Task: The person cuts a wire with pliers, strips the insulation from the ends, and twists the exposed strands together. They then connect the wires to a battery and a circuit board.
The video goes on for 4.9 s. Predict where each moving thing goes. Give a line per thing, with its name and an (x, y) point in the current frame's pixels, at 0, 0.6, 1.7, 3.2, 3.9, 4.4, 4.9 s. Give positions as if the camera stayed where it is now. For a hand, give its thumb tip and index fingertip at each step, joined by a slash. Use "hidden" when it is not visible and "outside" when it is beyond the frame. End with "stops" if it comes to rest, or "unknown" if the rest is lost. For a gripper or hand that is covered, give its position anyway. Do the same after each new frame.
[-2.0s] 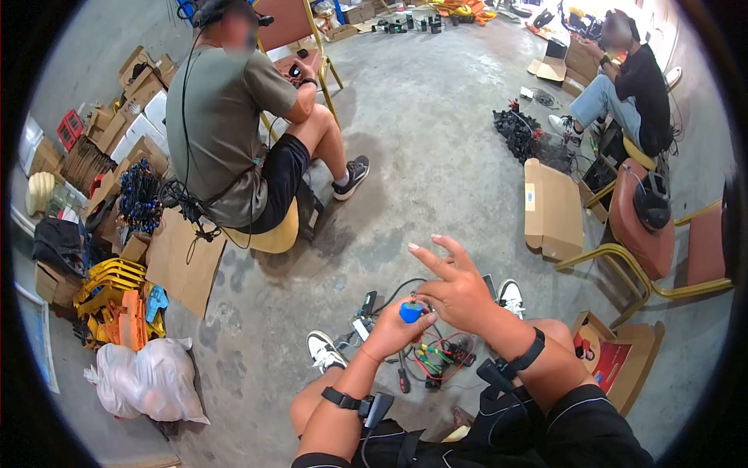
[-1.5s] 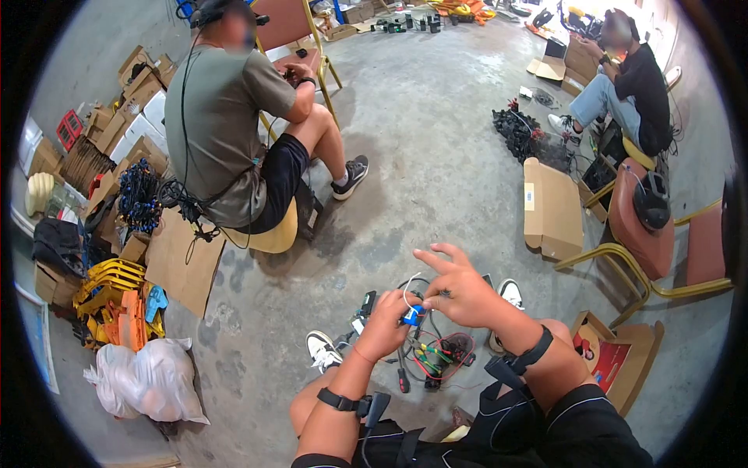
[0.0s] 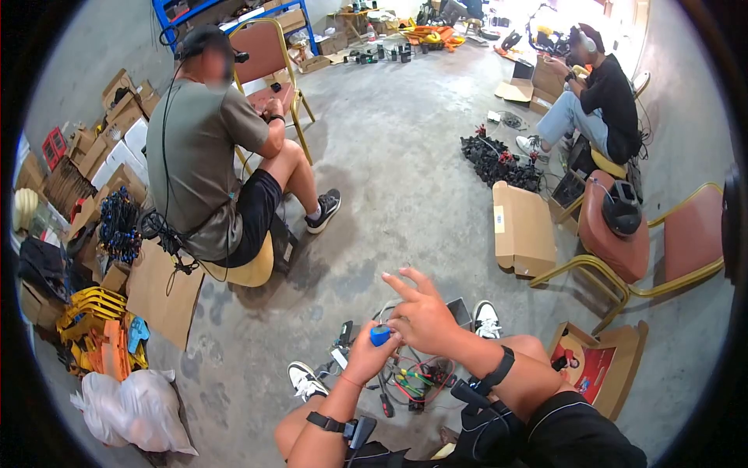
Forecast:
small blue battery pack with wires: (380, 336) (392, 341) (384, 333) (377, 330) (372, 332) (374, 343) (399, 340)
left hand: (402, 336)/(391, 331) (401, 352)/(397, 331) (400, 341)/(394, 325) (385, 334)/(378, 324) (386, 333)/(379, 325) (390, 346)/(385, 336) (406, 344)/(395, 332)
right hand: (394, 324)/(395, 320) (397, 329)/(399, 323) (399, 317)/(401, 311) (398, 323)/(401, 319) (396, 324)/(388, 310) (398, 330)/(398, 324) (419, 326)/(422, 323)

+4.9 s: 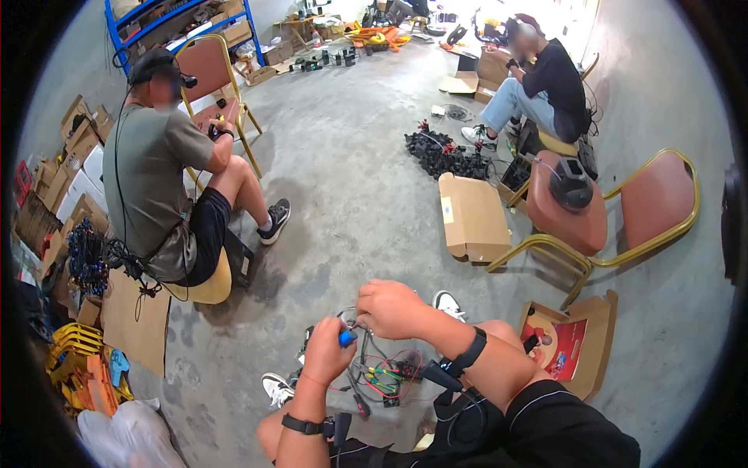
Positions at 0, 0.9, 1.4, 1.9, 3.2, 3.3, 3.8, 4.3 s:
small blue battery pack with wires: (347, 337) (332, 322) (342, 325) (346, 331) (331, 321) (330, 320) (336, 333) (339, 330)
left hand: (356, 341)/(344, 330) (354, 322)/(349, 315) (356, 329)/(342, 320) (367, 333)/(365, 331) (350, 315)/(345, 323) (350, 316)/(348, 320) (345, 345)/(345, 326) (351, 332)/(336, 329)
right hand: (362, 321)/(366, 318) (353, 316)/(358, 314) (359, 309)/(364, 306) (361, 307)/(362, 306) (351, 306)/(354, 305) (350, 304)/(354, 304) (359, 313)/(364, 313) (353, 318)/(358, 319)

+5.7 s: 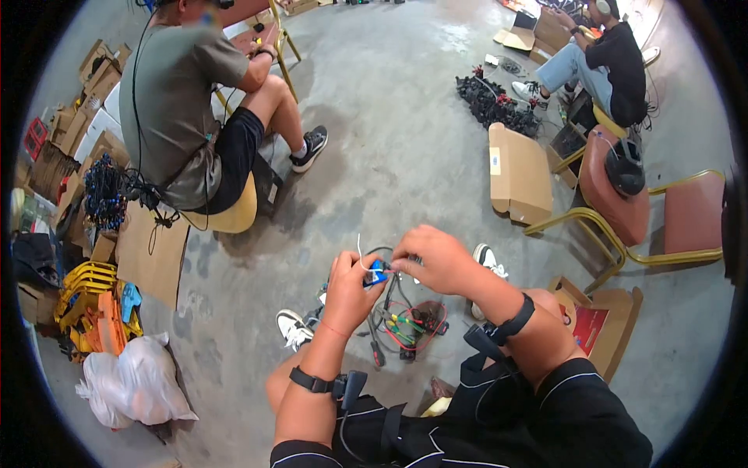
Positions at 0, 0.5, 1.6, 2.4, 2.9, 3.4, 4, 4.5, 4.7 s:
left hand: (385, 280)/(376, 261) (399, 282)/(379, 268) (404, 283)/(391, 265) (373, 289)/(380, 259) (375, 296)/(387, 266) (397, 283)/(391, 277) (378, 286)/(388, 265) (399, 276)/(388, 260) (395, 276)/(390, 256)
right hand: (397, 267)/(399, 259) (392, 269)/(398, 263) (401, 256)/(407, 253) (401, 264)/(404, 261) (404, 292)/(404, 284) (394, 261)/(401, 258) (406, 271)/(411, 268) (400, 262)/(403, 261) (399, 259)/(405, 258)

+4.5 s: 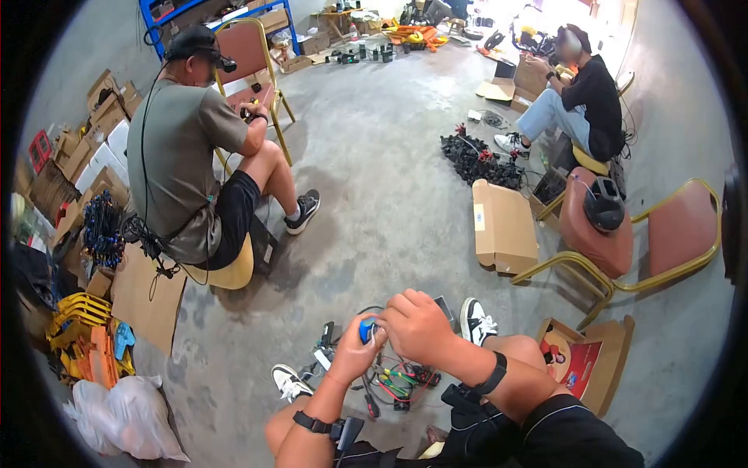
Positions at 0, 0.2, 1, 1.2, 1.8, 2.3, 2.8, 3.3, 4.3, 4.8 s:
small blue battery pack with wires: (366, 331) (368, 325) (352, 318) (355, 321) (358, 327) (356, 328) (358, 329) (355, 327) (358, 327) (354, 343)
left hand: (386, 332)/(376, 318) (382, 332)/(377, 315) (354, 326)/(348, 304) (355, 331)/(351, 305) (366, 336)/(362, 310) (366, 338)/(363, 311) (366, 341)/(365, 313) (358, 337)/(357, 309) (359, 335)/(358, 309) (358, 352)/(358, 327)
right hand: (385, 321)/(387, 320) (384, 318)/(389, 318) (381, 308)/(379, 292) (379, 317)/(377, 301) (373, 327)/(366, 318) (378, 331)/(365, 326) (367, 329)/(359, 330) (365, 325)/(360, 323) (367, 324)/(365, 317) (359, 344)/(362, 346)

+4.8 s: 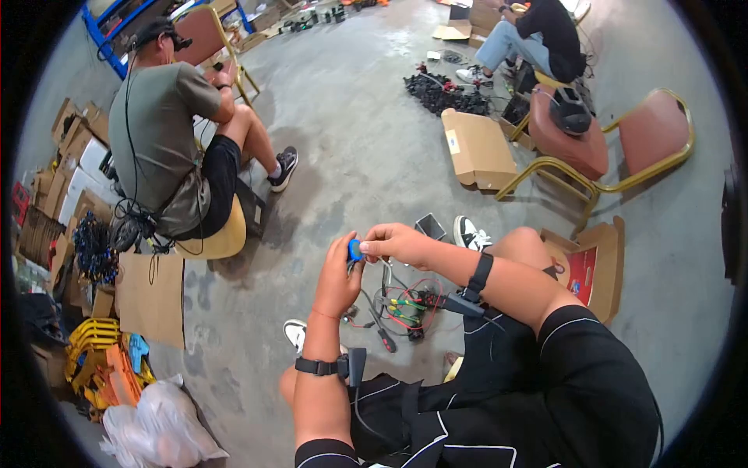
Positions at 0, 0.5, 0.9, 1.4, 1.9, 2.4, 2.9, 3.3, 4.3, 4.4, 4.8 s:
small blue battery pack with wires: (355, 249) (369, 280) (390, 305) (394, 300) (424, 316) (425, 342) (424, 342) (431, 346) (408, 333) stops
left hand: (361, 260)/(356, 232) (375, 290)/(372, 266) (400, 319)/(391, 293) (407, 304)/(396, 284) (436, 320)/(421, 299) (426, 339)/(424, 319) (436, 337)/(427, 328) (447, 350)/(439, 341) (423, 328)/(417, 325) (419, 325)/(415, 323) (424, 324)/(421, 323)
right hand: (360, 247)/(363, 252) (371, 279)/(376, 284) (421, 309)/(421, 319) (428, 311)/(432, 309) (461, 303)/(455, 298) (443, 326)/(434, 318) (443, 327)/(433, 314) (440, 336)/(433, 329) (447, 315)/(435, 310) (443, 326)/(433, 312) (441, 327)/(434, 323)

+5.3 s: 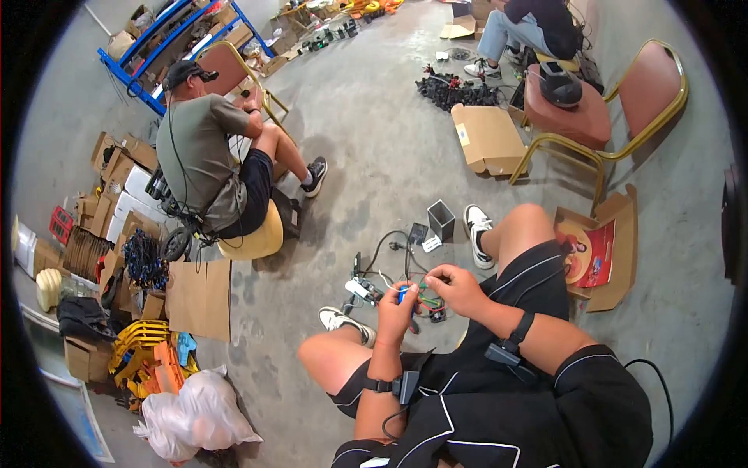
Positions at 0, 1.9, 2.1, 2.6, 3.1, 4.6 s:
small blue battery pack with wires: (403, 295) hidden (409, 298) (401, 299) (356, 241) (366, 226)
left hand: (415, 286)/(415, 285) (426, 291)/(415, 289) (423, 291)/(410, 287) (416, 292)/(406, 292) (368, 233)/(363, 235) (364, 215)/(367, 215)

